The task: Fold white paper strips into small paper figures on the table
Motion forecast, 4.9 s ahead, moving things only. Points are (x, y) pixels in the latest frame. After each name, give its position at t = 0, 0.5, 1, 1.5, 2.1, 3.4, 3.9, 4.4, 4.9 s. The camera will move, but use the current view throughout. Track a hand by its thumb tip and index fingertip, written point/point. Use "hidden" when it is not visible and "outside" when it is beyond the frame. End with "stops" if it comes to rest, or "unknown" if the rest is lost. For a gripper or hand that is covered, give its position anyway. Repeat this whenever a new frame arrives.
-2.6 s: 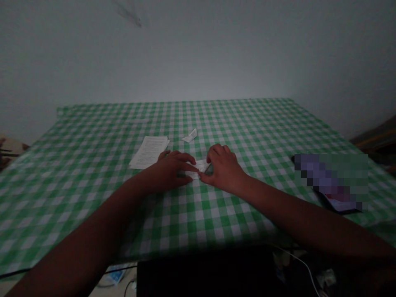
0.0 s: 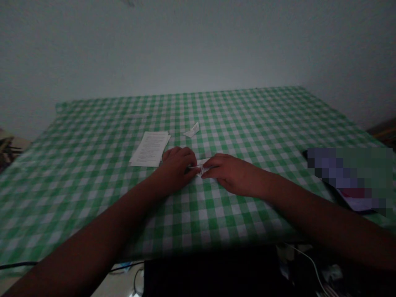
left hand: (199, 170)/(195, 169) (199, 170)/(195, 169) (198, 170)/(195, 169) (197, 169)/(195, 169) (196, 168)/(195, 167) (198, 175)/(198, 167) (191, 170)/(193, 169) (195, 174)/(197, 174) (199, 178)/(198, 176)
right hand: (215, 177)/(202, 181) (220, 181)/(204, 184) (216, 181)/(200, 181) (216, 182)/(202, 182) (215, 182)/(202, 184) (209, 175)/(198, 168) (209, 178)/(208, 183) (207, 177)/(206, 181) (207, 173)/(203, 173)

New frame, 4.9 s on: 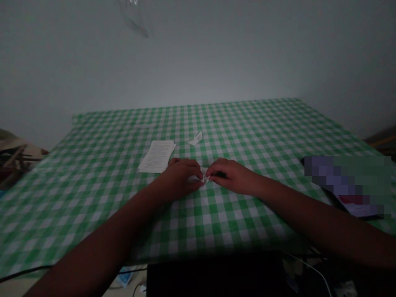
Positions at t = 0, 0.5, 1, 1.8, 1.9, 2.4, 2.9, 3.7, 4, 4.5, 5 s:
left hand: (202, 184)/(202, 182) (201, 185)/(199, 180) (200, 185)/(197, 178) (202, 185)/(197, 177) (202, 182)/(197, 178) (202, 183)/(197, 177) (201, 184)/(197, 177) (201, 184)/(196, 176) (201, 185)/(197, 176) (201, 184)/(201, 173) (202, 185)/(201, 173)
right hand: (210, 179)/(206, 179) (208, 178)/(205, 181) (211, 187)/(202, 176) stops

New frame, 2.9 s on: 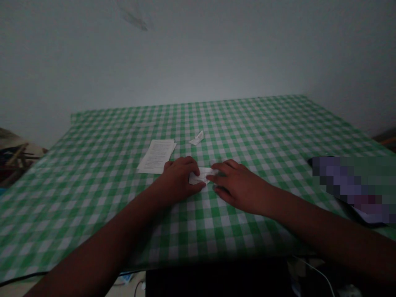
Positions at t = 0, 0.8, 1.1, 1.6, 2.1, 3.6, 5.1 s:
left hand: (203, 185)/(198, 177) (202, 184)/(198, 177) (203, 186)/(198, 176) (202, 185)/(203, 173) (203, 186)/(203, 173) (204, 185)/(206, 177) (204, 185)/(209, 179)
right hand: (216, 188)/(206, 179) (216, 188)/(206, 178) (216, 187)/(206, 178) (217, 188)/(206, 178) (216, 187)/(206, 179) (214, 175)/(215, 167) (216, 185)/(208, 178)

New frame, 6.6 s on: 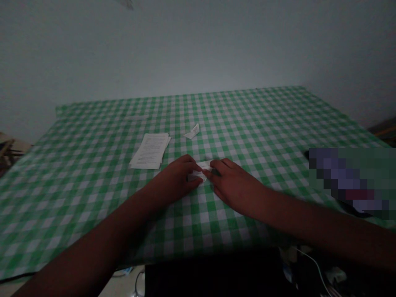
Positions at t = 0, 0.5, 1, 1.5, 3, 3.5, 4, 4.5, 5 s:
right hand: (213, 183)/(204, 173) (213, 185)/(204, 173) (213, 185)/(204, 174) (213, 185)/(204, 174) (205, 179)/(205, 174) (208, 177)/(204, 174) (206, 179)/(204, 173) (206, 179)/(204, 172) (210, 186)/(203, 174)

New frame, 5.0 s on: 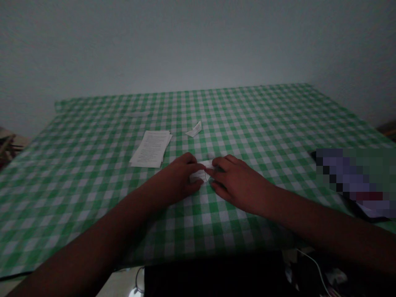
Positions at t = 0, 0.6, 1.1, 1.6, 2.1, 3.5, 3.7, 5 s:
right hand: (213, 185)/(205, 173) (211, 181)/(205, 174) (208, 179)/(206, 171) (210, 176)/(208, 173) (210, 175)/(210, 168) (214, 179)/(204, 178) (216, 181)/(204, 179) (207, 177)/(203, 178)

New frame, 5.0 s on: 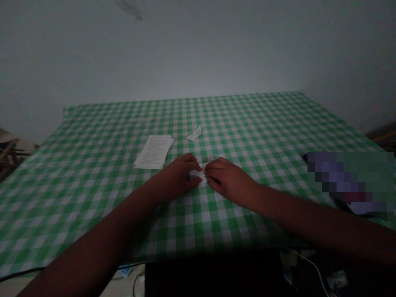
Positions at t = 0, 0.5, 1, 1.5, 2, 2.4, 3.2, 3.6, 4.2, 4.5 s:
left hand: (201, 180)/(205, 174) (194, 184)/(203, 177) (201, 176)/(201, 177) (202, 176)/(200, 175) (202, 176)/(200, 175) (202, 175)/(200, 173) (201, 175)/(200, 171) (201, 173)/(202, 172) stops
right hand: (206, 178)/(203, 180) (210, 179)/(204, 181) (217, 181)/(205, 184) (218, 184)/(207, 185) (219, 182)/(206, 183) (217, 186)/(205, 185) (218, 183)/(203, 183) (219, 184)/(204, 185) (220, 183)/(206, 187) (220, 179)/(205, 183)

